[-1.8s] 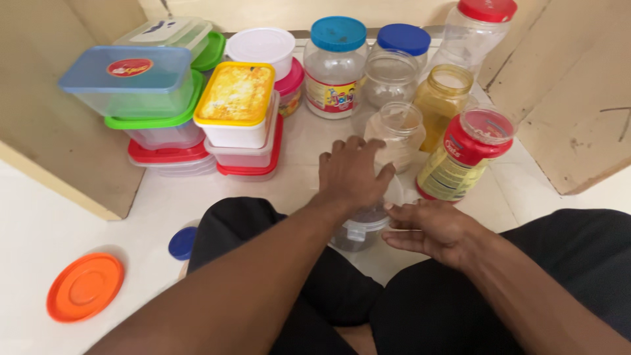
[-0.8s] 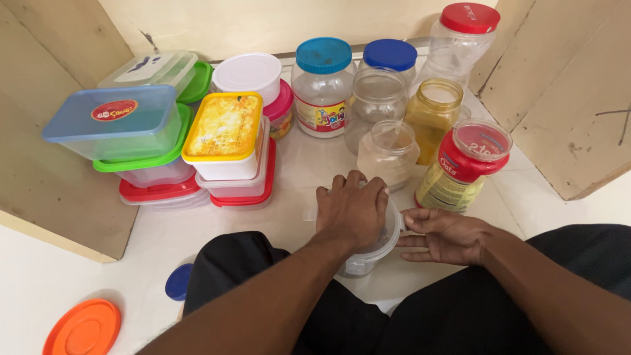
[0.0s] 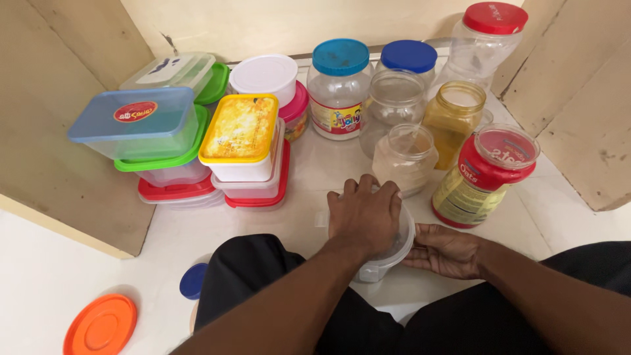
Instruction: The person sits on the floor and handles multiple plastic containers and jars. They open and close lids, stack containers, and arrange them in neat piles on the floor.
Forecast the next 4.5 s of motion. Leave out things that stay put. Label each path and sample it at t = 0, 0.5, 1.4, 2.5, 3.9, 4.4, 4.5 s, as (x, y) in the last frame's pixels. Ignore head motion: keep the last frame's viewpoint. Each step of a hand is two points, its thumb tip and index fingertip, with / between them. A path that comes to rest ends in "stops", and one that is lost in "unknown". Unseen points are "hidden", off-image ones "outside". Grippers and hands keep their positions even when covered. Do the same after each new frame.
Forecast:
left hand: (397, 199)/(393, 195) (395, 187)/(373, 157) (361, 240)/(328, 216) (416, 201)/(402, 196) (375, 200)/(374, 186) (353, 228)/(321, 211) (355, 227)/(330, 199)
right hand: (413, 230)/(395, 236) (434, 217)/(438, 224) (402, 195)/(407, 200) (423, 217)/(413, 230) (411, 248)/(412, 266) (402, 196)/(410, 210) (406, 196)/(413, 211)

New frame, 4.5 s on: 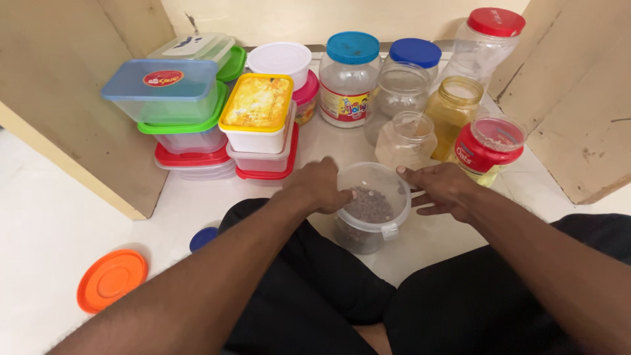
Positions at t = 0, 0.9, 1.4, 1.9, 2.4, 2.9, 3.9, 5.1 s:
left hand: (353, 195)/(331, 171) (395, 174)/(380, 168) (395, 174)/(381, 168) (395, 175)/(384, 169) (397, 176)/(385, 170) (397, 177)/(384, 171) (395, 176)/(384, 169) (343, 189)/(324, 191)
right hand: (400, 171)/(406, 188) (406, 180)/(398, 198) (405, 185)/(389, 212) (404, 188)/(389, 211) (403, 187)/(383, 205) (408, 183)/(402, 192) (402, 189)/(386, 202) (410, 180)/(411, 194)

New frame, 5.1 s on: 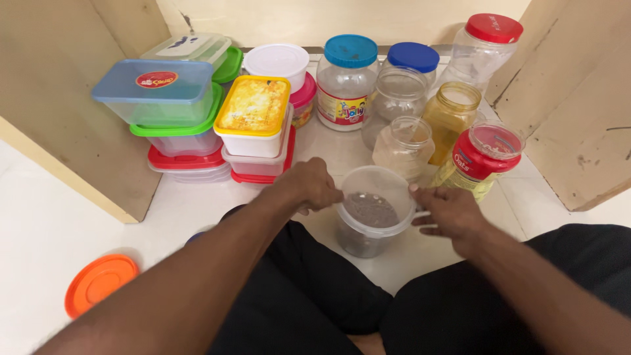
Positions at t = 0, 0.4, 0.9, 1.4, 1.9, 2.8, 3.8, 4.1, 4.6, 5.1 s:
clear clip-lid tub with dark contents: (372, 210) (374, 211) (371, 216) (369, 219) (372, 219) (372, 219) (370, 209) (369, 208) (356, 189) (332, 147)
left hand: (344, 197)/(324, 199) (354, 195)/(333, 174) (396, 175)/(384, 168) (396, 176)/(384, 170) (395, 174)/(383, 168) (397, 174)/(384, 168) (351, 195)/(321, 175) (356, 221)/(327, 192) (339, 198)/(316, 188) (314, 151)/(309, 154)
right hand: (412, 189)/(412, 202) (419, 182)/(409, 191) (416, 196)/(410, 203) (415, 204)/(402, 206) (412, 202)/(388, 202) (410, 199)/(385, 210) (398, 220)/(414, 189) (379, 234)/(415, 193) (360, 206)/(397, 172) (332, 157)/(363, 131)

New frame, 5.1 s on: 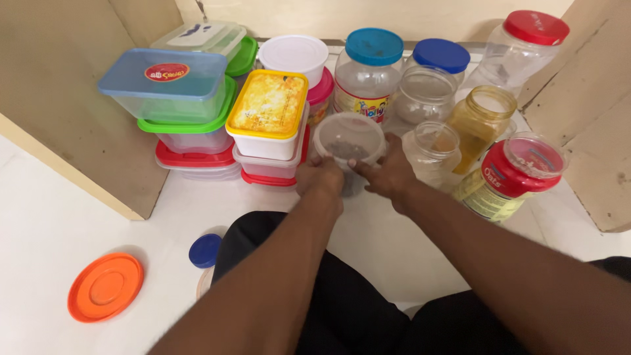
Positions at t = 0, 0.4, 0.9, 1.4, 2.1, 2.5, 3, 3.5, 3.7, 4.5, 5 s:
clear clip-lid tub with dark contents: (348, 150) (340, 126) (338, 119) (337, 119) stops
left hand: (332, 156)/(325, 159) (333, 148)/(324, 137) (333, 142)/(322, 126) (340, 141)/(330, 136) (365, 167)/(364, 154) (378, 173)/(377, 158) (327, 171)/(331, 157) (147, 233)/(156, 217) (150, 278)/(146, 273) (178, 305)/(172, 303) (119, 326)/(115, 318)
right hand: (351, 164)/(384, 136) (339, 136)/(371, 112) (334, 129)/(367, 110) (346, 147)/(375, 131) (400, 164)/(395, 159) (422, 175)/(416, 170) (372, 168)/(368, 163) (189, 207)/(194, 200) (150, 230)/(175, 226) (150, 229)/(169, 244) (162, 236)/(190, 245)

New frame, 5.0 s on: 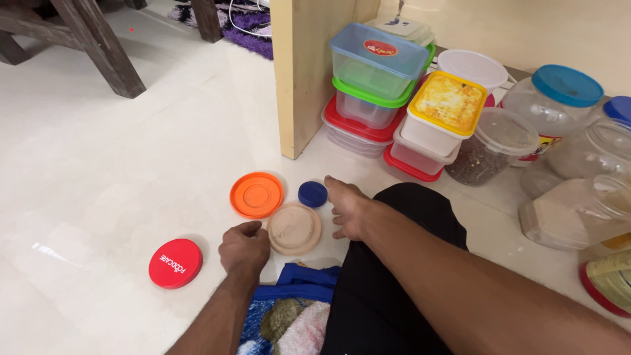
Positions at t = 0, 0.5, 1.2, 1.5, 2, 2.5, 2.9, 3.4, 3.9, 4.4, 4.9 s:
translucent beige round lid: (294, 229) (290, 224) (286, 213) (286, 203) (335, 156) (485, 144) outside outside outside (610, 144) (613, 142)
large clear round plastic jar: (584, 158) (584, 158) (584, 158) (584, 158) (584, 158) (584, 158) (584, 158) (584, 158) (584, 158) (580, 171) (585, 167)
clear round lid: hidden hidden hidden (288, 224) (304, 213) stops
left hand: (262, 232)/(256, 225) (260, 219)/(265, 224) (249, 218)/(259, 226) (251, 207)/(259, 216) (306, 164)/(304, 156) (465, 144)/(455, 133) (628, 168)/(612, 158) outside outside/(601, 109) (609, 172)/(580, 119) (614, 173)/(603, 127)
right hand: (328, 178)/(331, 196) (319, 186)/(313, 206) (299, 203)/(308, 216) (304, 194)/(312, 206) (377, 158)/(375, 152) (545, 160)/(534, 153) outside outside outside (623, 164)/(617, 129) outside/(625, 129)

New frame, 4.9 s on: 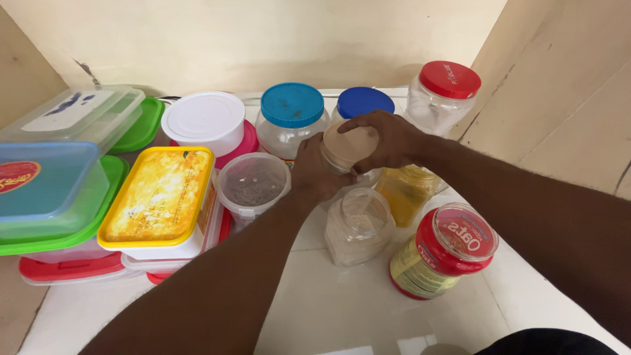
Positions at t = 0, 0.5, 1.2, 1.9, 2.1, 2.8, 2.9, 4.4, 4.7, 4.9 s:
translucent beige round lid: (350, 142) (358, 103) (331, 222) (337, 316) (339, 322) (339, 318) (344, 307) (339, 320) (334, 319) (333, 320)
large clear round plastic jar: (347, 170) (355, 141) (324, 261) (330, 336) (331, 341) (334, 346) (336, 340) (335, 344) (334, 340) (333, 334)
left hand: (358, 180)/(331, 137) (366, 152)/(324, 90) (334, 291)/(259, 179) outside/(295, 287) outside/(297, 294) outside/(317, 284) outside/(310, 277) outside/(311, 283) outside/(309, 283) (357, 351)/(310, 282)
right hand: (360, 174)/(344, 134) (369, 147)/(353, 91) (334, 315)/(308, 180) outside/(326, 287) outside/(325, 295) outside/(328, 286) outside/(331, 280) outside/(328, 301) outside/(340, 294) (293, 354)/(347, 297)

